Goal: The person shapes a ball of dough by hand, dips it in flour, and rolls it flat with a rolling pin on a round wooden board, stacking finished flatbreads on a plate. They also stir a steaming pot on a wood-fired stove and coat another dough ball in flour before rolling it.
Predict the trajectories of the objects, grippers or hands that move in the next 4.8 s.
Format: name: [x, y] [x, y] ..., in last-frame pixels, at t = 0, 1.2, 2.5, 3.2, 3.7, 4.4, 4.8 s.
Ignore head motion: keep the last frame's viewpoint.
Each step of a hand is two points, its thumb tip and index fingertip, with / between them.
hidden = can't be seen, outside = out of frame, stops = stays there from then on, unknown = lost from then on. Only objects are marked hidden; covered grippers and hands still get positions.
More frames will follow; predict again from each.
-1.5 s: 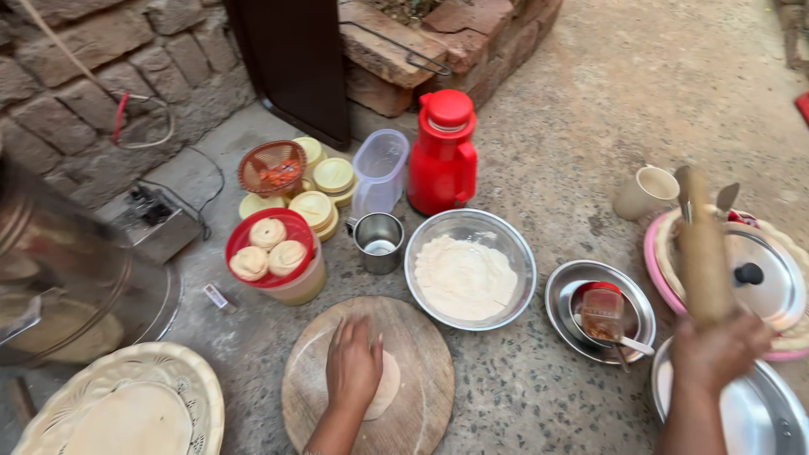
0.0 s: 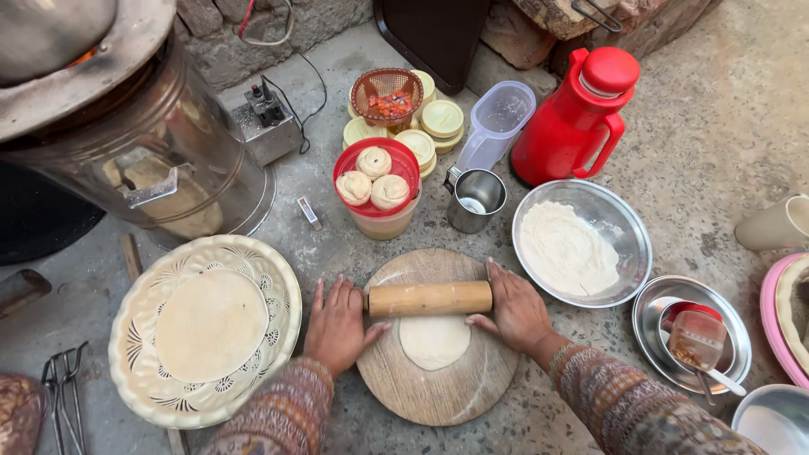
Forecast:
wooden rolling pin: [430, 300] [428, 325] [432, 337] [435, 299] [436, 297] [447, 368] [442, 313]
left hand: [385, 329]/[354, 296] [393, 357]/[353, 302] [398, 376]/[360, 313] [398, 331]/[360, 285] [398, 327]/[360, 286] [414, 406]/[377, 332] [405, 351]/[369, 296]
right hand: [467, 321]/[495, 259] [469, 363]/[494, 289] [470, 363]/[495, 296] [474, 332]/[501, 267] [475, 326]/[500, 262] [490, 403]/[513, 329] [480, 347]/[506, 278]

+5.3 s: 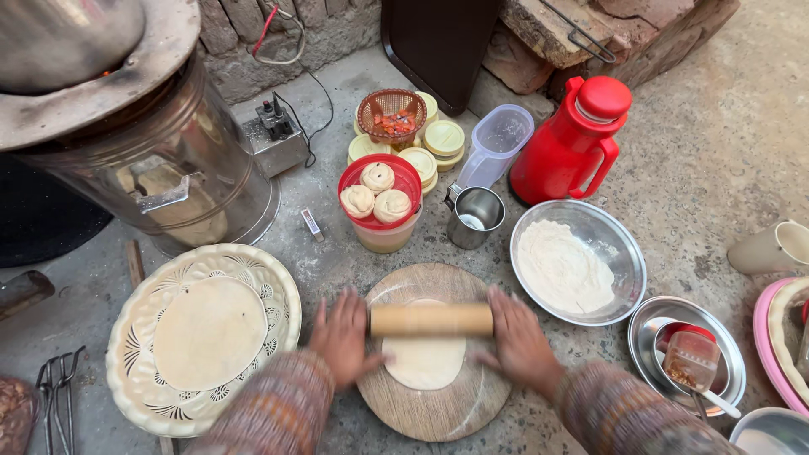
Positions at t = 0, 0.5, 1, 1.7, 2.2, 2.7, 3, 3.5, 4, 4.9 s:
wooden rolling pin: [431, 320] [431, 322] [431, 316] [434, 380] [438, 277] stops
small flattened dough disc: [423, 346] [423, 346] [423, 346] [423, 346] [429, 349] [442, 356] [464, 298] [561, 236] [553, 272] [592, 245]
left hand: [389, 360]/[357, 301] [391, 359]/[357, 303] [393, 349]/[359, 297] [393, 411]/[363, 341] [416, 330]/[400, 305] [438, 331]/[434, 320] [464, 285]/[467, 271] [445, 295]/[443, 285] [447, 315]/[450, 305] [445, 314]/[453, 310]
right hand: [467, 358]/[494, 291] [468, 358]/[493, 292] [468, 353]/[496, 287] [477, 408]/[498, 343] [475, 305]/[490, 265] [476, 312]/[484, 268] [496, 263]/[458, 274] [550, 246]/[551, 234] [535, 265]/[526, 246] [579, 229]/[582, 226]

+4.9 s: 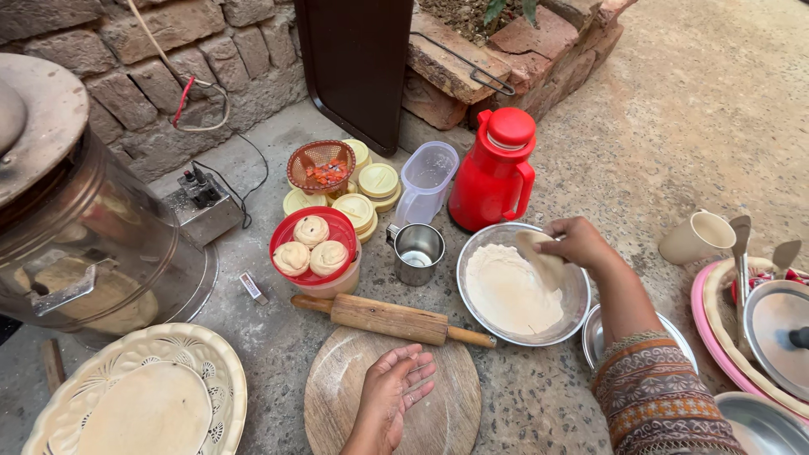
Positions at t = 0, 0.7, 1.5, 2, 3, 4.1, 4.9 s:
wooden rolling pin: [391, 320] [391, 320] [391, 320] [388, 322] [373, 352] [367, 353] [391, 437]
small flattened dough disc: [541, 259] [506, 288] [392, 370] [385, 396] [372, 406] stops
left hand: [410, 356]/[418, 350] [401, 362]/[410, 355] [331, 366]/[334, 356] [408, 438]/[388, 419] [344, 395]/[305, 353] [345, 390]/[294, 368] outside/[307, 453]
right hand: [524, 246]/[528, 242] [505, 286]/[519, 279] [398, 354]/[381, 356] [425, 344]/[436, 304] [423, 368]/[436, 300] [424, 372]/[426, 302] [452, 451]/[439, 363]

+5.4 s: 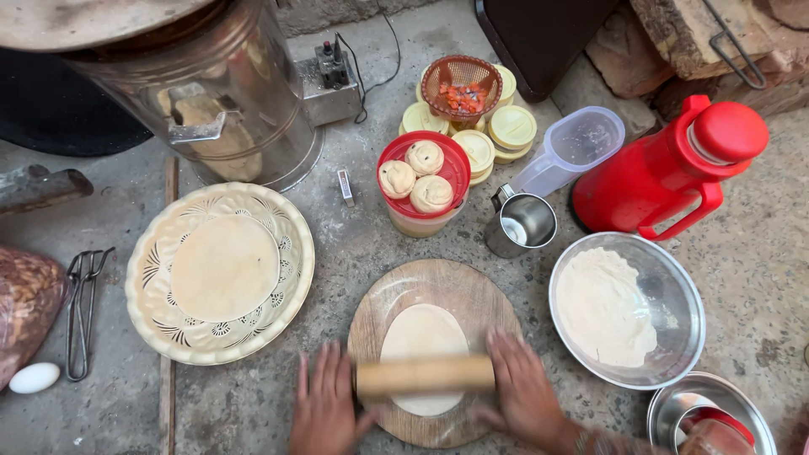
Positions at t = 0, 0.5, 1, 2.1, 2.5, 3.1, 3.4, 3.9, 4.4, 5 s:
wooden rolling pin: [425, 375] [425, 359] [430, 352] [430, 315] [427, 297] [435, 371] [430, 293] [433, 299] [432, 302] [435, 392]
left hand: [387, 403]/[340, 347] [388, 386]/[345, 334] [382, 371]/[351, 322] [389, 346]/[351, 300] [386, 331]/[346, 288] [399, 395]/[359, 334] [392, 325]/[352, 280] [396, 331]/[355, 285] [394, 340]/[359, 292] [395, 398]/[361, 342]
right hand: [466, 411]/[492, 332] [474, 385]/[497, 325] [476, 382]/[500, 318] [478, 359]/[501, 295] [475, 336]/[497, 276] [482, 404]/[508, 331] [474, 330]/[498, 269] [481, 337]/[503, 280] [481, 342]/[502, 282] [487, 411]/[501, 346]

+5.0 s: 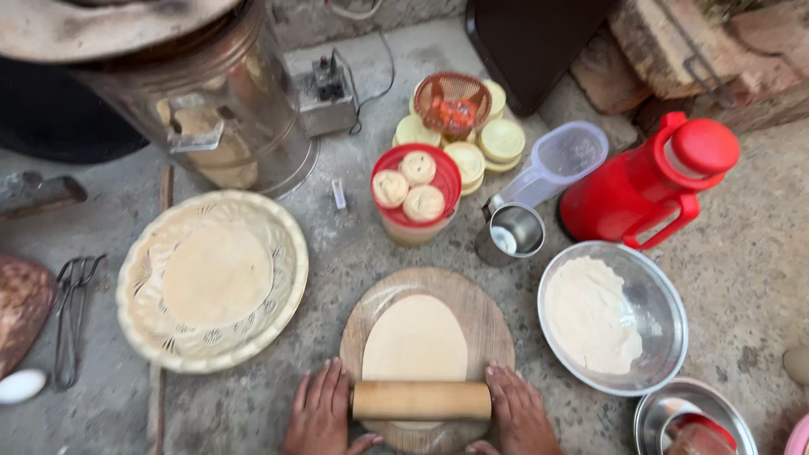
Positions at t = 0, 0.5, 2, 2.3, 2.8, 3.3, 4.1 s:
wooden rolling pin: [422, 401] [419, 403] [416, 380] [421, 343] [419, 344] [419, 316] [482, 261]
left hand: [382, 407]/[349, 350] [386, 415]/[344, 350] [378, 402]/[339, 344] [376, 352]/[354, 313] [387, 375]/[351, 318] [384, 346]/[343, 291] [386, 338]/[366, 322]
right hand: [474, 420]/[488, 355] [482, 401]/[487, 351] [459, 404]/[482, 347] [473, 361]/[485, 309] [471, 366]/[486, 310] [459, 338]/[479, 275] [503, 318]/[534, 280]

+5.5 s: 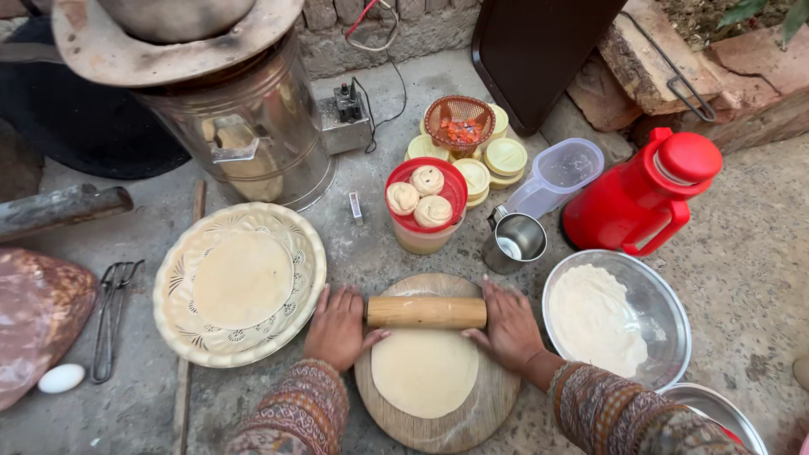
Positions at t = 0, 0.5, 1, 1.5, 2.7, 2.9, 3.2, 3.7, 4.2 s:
wooden rolling pin: [427, 312] [429, 307] [428, 308] [426, 307] [428, 406] [429, 332] [433, 403] [435, 382] [436, 375]
left hand: [388, 337]/[357, 298] [394, 328]/[361, 287] [388, 333]/[358, 289] [385, 335]/[356, 293] [398, 425]/[362, 355] [387, 356]/[359, 302] [396, 422]/[364, 353] [402, 412]/[365, 336] [396, 400]/[363, 331]
right hand: [467, 338]/[492, 282] [474, 338]/[494, 283] [469, 338]/[495, 283] [470, 341]/[493, 284] [478, 421]/[493, 361] [469, 365]/[495, 309] [481, 411]/[505, 354] [480, 403]/[505, 347] [475, 400]/[503, 341]

